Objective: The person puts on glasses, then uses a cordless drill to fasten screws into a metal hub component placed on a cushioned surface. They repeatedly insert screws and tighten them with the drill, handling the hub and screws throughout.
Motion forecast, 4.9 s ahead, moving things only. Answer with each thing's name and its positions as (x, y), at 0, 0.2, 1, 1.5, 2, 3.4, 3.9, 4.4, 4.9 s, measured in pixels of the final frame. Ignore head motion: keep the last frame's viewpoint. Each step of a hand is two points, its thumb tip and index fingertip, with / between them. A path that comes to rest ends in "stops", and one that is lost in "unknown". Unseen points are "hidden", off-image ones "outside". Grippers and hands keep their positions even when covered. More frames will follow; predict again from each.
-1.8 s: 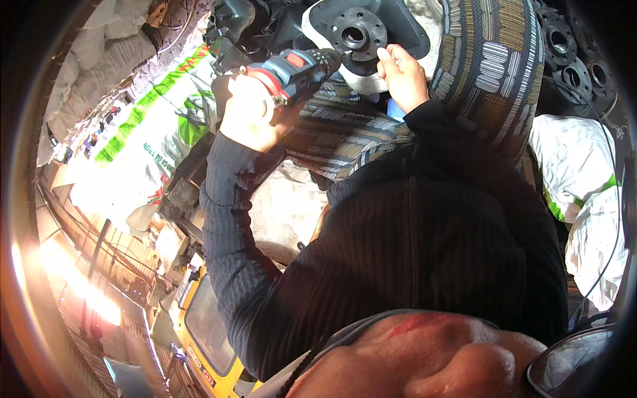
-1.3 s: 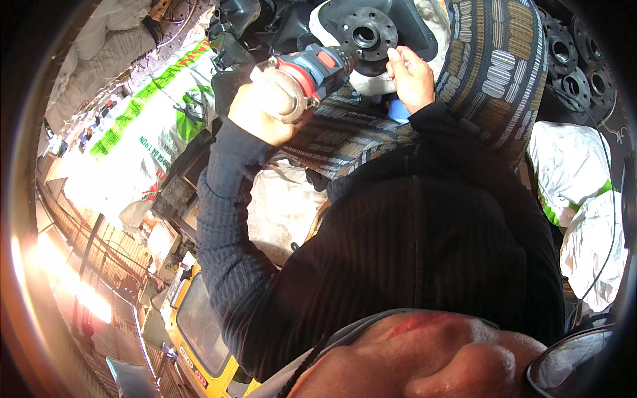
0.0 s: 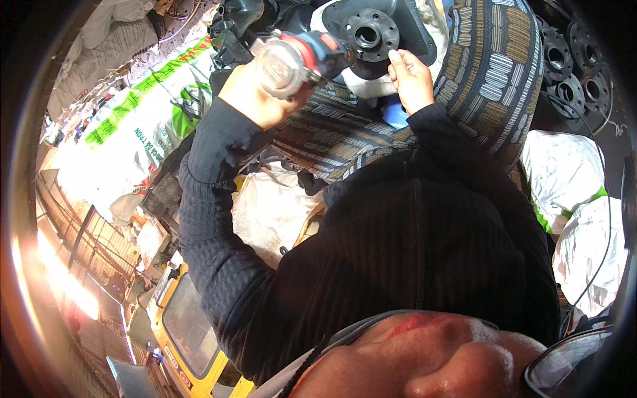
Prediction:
blue and red cordless drill: (297, 62) (283, 63) (281, 84) (273, 89) (294, 70) (342, 55) (301, 133) (303, 133) (288, 139)
left hand: (309, 94)/(302, 64) (297, 91)/(290, 80) (304, 107)/(303, 92) (298, 109)/(297, 94) (324, 97)/(315, 81) (345, 80)/(339, 51) (328, 155)/(320, 128) (325, 154)/(316, 128) (312, 155)/(306, 137)
right hand: (389, 54)/(385, 57) (391, 52)/(386, 53) (400, 40)/(405, 29) (399, 34)/(400, 28) (399, 33)/(396, 31) (375, 52)/(370, 61) (399, 49)/(364, 53) (381, 53)/(349, 58) (374, 71)/(362, 72)

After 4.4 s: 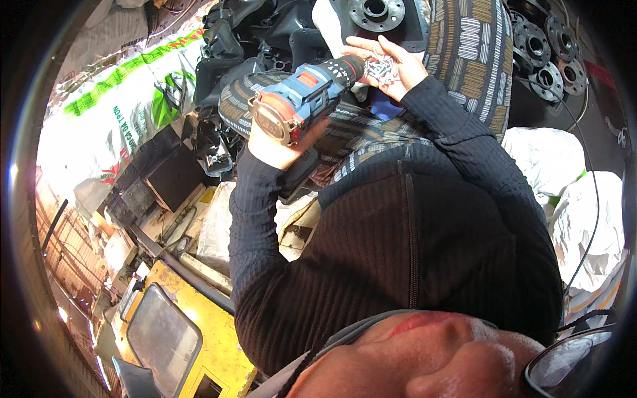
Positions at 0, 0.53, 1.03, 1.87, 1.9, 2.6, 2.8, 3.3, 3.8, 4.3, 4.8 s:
blue and red cordless drill: (301, 100) (286, 101) (278, 68) (285, 52) (285, 52) (299, 46) (303, 42) (321, 51) (319, 47) (308, 31) (307, 87)
handful of silver screws: (382, 70) (387, 75) (394, 76) hidden hidden hidden hidden hidden hidden hidden (393, 62)
left hand: (322, 126)/(315, 96) (309, 123)/(306, 99) (303, 94)/(292, 66) (306, 77)/(295, 59) (307, 79)/(295, 59) (299, 78)/(298, 40) (307, 64)/(313, 35) (311, 65)/(315, 30) (315, 56)/(322, 32) (315, 68)/(310, 43) (328, 114)/(324, 81)
right hand: (381, 36)/(348, 41) (374, 52)/(361, 54) (391, 46)/(375, 46) (388, 49)/(378, 48) (387, 49)/(377, 48) (379, 37)/(378, 50) (379, 38)/(373, 48) (378, 37)/(373, 49) (377, 41)/(375, 53) (378, 33)/(372, 44) (389, 42)/(375, 33)

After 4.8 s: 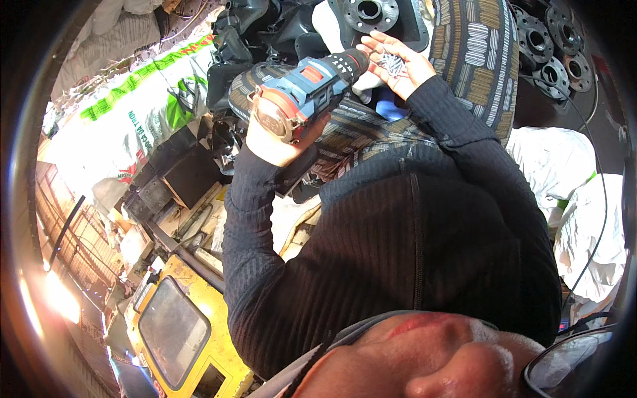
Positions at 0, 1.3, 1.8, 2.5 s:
blue and red cordless drill: (302, 95) (287, 112) (270, 119) (297, 93)
handful of silver screws: (391, 65) (381, 51) (371, 75) (384, 53)
left hand: (324, 119)/(318, 88) (310, 135)/(291, 106) (296, 142)/(278, 114) (319, 114)/(310, 95)
right hand: (386, 45)/(372, 36) (382, 26)/(356, 23) (354, 52)/(339, 58) (379, 27)/(365, 27)

